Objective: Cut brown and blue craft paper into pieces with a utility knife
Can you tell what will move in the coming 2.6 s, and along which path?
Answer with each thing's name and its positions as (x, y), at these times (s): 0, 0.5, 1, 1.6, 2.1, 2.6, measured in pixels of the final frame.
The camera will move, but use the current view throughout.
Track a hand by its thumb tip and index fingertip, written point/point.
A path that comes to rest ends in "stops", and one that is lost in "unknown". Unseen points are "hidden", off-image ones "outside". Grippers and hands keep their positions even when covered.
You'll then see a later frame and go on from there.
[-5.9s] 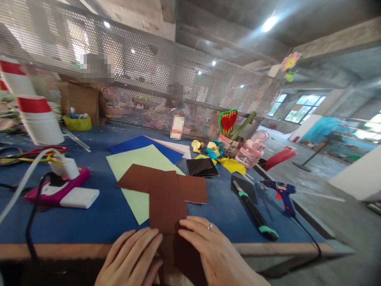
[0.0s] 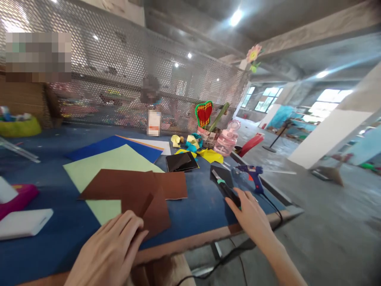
brown craft paper sheet: (146, 207) (149, 211) (150, 215) (151, 218) (166, 203) (173, 201)
black and green utility knife: (228, 192) (232, 215) (211, 250) (206, 258) (206, 256) (238, 227)
left hand: (140, 232)/(140, 230) (151, 214)/(153, 202) (151, 218)/(153, 204) (150, 224)/(155, 211) (161, 208)/(174, 205) (161, 208)/(170, 206)
right hand: (230, 196)/(232, 189) (240, 217)/(229, 207) (219, 243)/(206, 239) (206, 257)/(196, 254) (206, 255)/(196, 253) (241, 236)/(234, 209)

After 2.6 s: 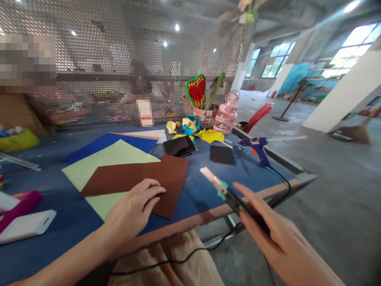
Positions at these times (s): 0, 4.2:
brown craft paper sheet: (168, 187) (154, 182)
black and green utility knife: (237, 203) (203, 165)
left hand: (157, 196)/(167, 192) (146, 219)/(145, 218)
right hand: (240, 212)/(232, 186) (158, 209)/(170, 204)

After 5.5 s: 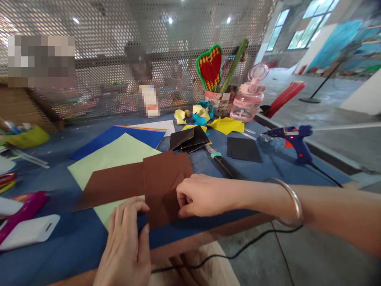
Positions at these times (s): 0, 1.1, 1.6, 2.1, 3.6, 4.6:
brown craft paper sheet: (167, 187) (163, 188) (165, 187) hidden (174, 202) (175, 195)
black and green utility knife: (224, 165) (224, 165) (224, 165) (225, 165) (255, 263) outside
right hand: (182, 218)/(185, 214) (173, 223)/(191, 219) (195, 210)/(209, 209) (222, 169)/(227, 160) (247, 259)/(221, 222) outside/(207, 240)

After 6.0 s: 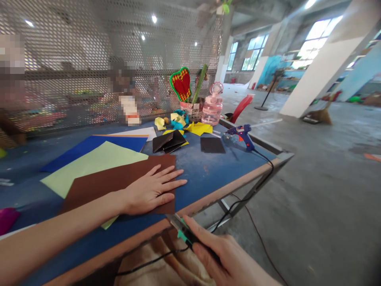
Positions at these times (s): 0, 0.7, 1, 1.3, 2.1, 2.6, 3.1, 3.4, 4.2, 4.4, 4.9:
brown craft paper sheet: hidden (161, 184) (157, 189) (152, 192) (158, 194) (159, 197) (160, 197) (160, 197) hidden hidden hidden
black and green utility knife: (192, 240) (204, 232) (203, 231) (200, 230) (209, 212) (208, 210) (208, 215) (207, 215) (204, 224) (203, 225) (199, 228)
right hand: (195, 244)/(179, 214) (200, 232)/(181, 209) (203, 232)/(182, 209) (204, 234)/(185, 212) (207, 214)/(192, 197) (206, 212)/(192, 196) (208, 217)/(191, 199) (205, 217)/(189, 200) (203, 224)/(186, 207) (202, 225)/(185, 208) (200, 230)/(181, 210)

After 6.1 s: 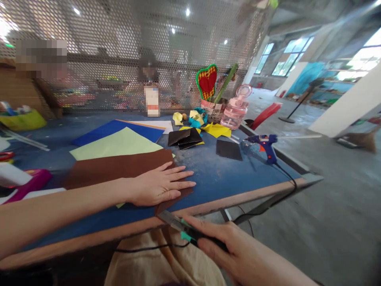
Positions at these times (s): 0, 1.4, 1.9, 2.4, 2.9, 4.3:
black and green utility knife: (196, 237) (216, 168) (225, 178) stops
small folded brown paper piece: hidden (175, 153) (173, 148) (164, 152) (166, 157) (176, 132)
left hand: (181, 196)/(196, 185) (181, 165)/(180, 166) (173, 148)/(179, 153) (161, 141)/(172, 142) (165, 145)/(172, 147) (151, 138)/(151, 137)
right hand: (199, 240)/(177, 211) (212, 170)/(209, 160) (179, 156)/(181, 163) (162, 164)/(161, 148) (177, 157)/(169, 151) (172, 157)/(179, 151)

